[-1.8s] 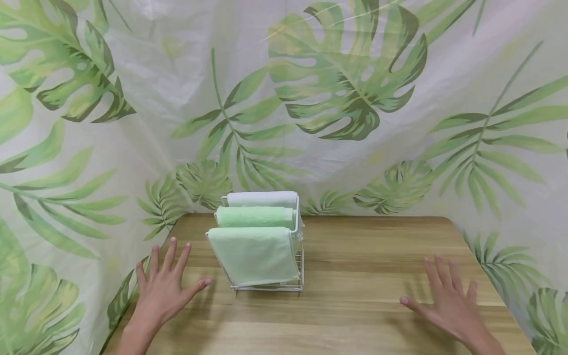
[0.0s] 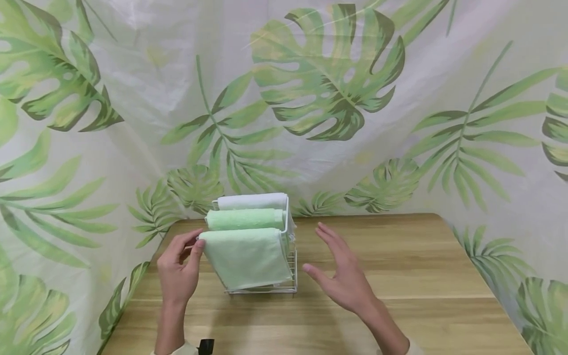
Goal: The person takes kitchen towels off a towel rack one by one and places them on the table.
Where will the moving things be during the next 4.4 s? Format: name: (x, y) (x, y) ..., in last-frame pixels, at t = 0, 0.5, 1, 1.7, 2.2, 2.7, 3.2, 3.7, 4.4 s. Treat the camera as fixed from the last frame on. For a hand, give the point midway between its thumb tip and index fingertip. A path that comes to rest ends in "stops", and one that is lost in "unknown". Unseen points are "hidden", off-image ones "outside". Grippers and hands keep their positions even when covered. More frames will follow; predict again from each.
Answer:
smooth pale green towel with tag: (248, 257) (248, 257) (248, 257) (248, 257) (247, 258) (252, 258) (255, 257) (252, 252) (246, 234)
right hand: (298, 246) (272, 242) (259, 233) (229, 232) (230, 235) (235, 233) (236, 230) (236, 225) (232, 201)

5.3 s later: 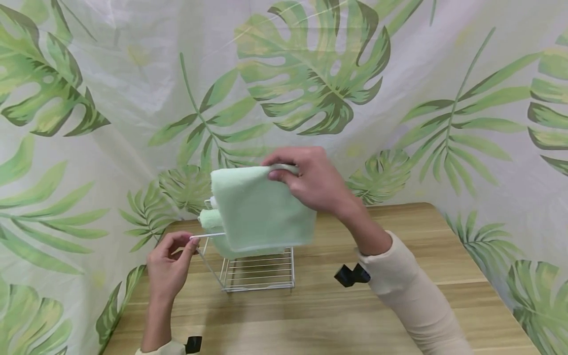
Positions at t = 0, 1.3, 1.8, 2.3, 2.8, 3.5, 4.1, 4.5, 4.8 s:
smooth pale green towel with tag: (264, 208) (340, 219) (331, 247) (323, 271) (317, 289) (317, 274) (316, 269) (314, 267) (306, 272)
right hand: (255, 173) (343, 186) (333, 220) (324, 247) (319, 265) (314, 243) (307, 240) (309, 243) (307, 238)

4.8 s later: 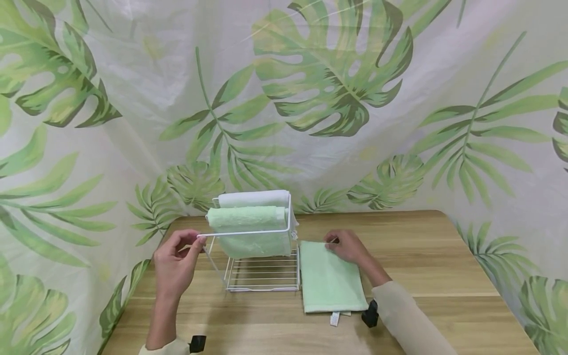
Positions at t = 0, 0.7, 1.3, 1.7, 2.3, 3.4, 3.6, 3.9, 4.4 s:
right hand: (314, 240) (288, 206) (253, 203) (237, 201) (226, 207) (235, 215) (236, 214) (235, 213) (235, 206)

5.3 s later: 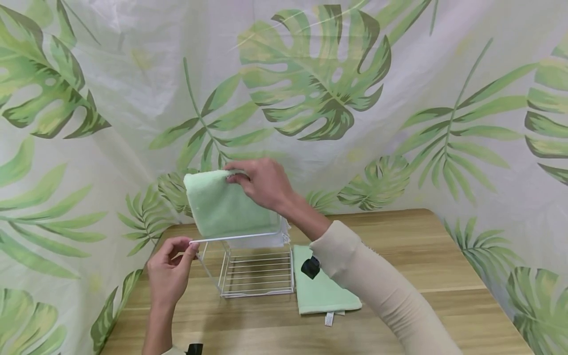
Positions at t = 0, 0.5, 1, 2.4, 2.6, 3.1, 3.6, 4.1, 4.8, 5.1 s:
fluffy green towel: (232, 203) (227, 186) (237, 179) (322, 180) (336, 182) (363, 197) (374, 220) (380, 243) (390, 276) (395, 294)
right hand: (216, 176) (214, 155) (225, 148) (319, 153) (332, 155) (359, 171) (366, 195) (368, 218) (373, 250) (376, 264)

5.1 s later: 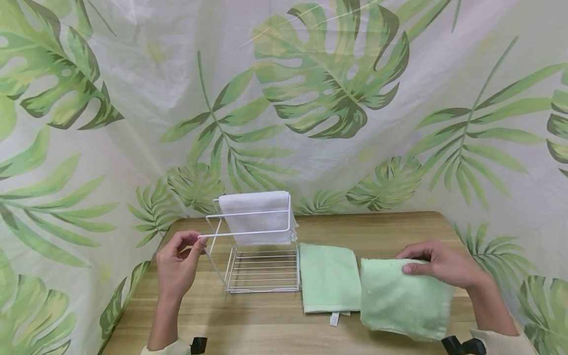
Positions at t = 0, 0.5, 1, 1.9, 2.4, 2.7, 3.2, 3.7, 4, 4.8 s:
fluffy green towel: (406, 298) (405, 314) (396, 304) (387, 281) stops
right hand: (386, 266) (384, 277) (376, 261) (365, 249) (363, 251) (363, 251) (353, 240) (332, 226) (320, 218) (288, 197)

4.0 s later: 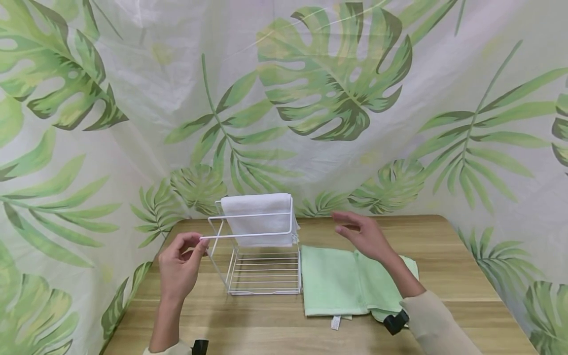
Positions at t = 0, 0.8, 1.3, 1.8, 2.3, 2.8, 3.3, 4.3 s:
right hand: (322, 221) (290, 198) (266, 186) (248, 180) (234, 178) (234, 183) (238, 197) (243, 199)

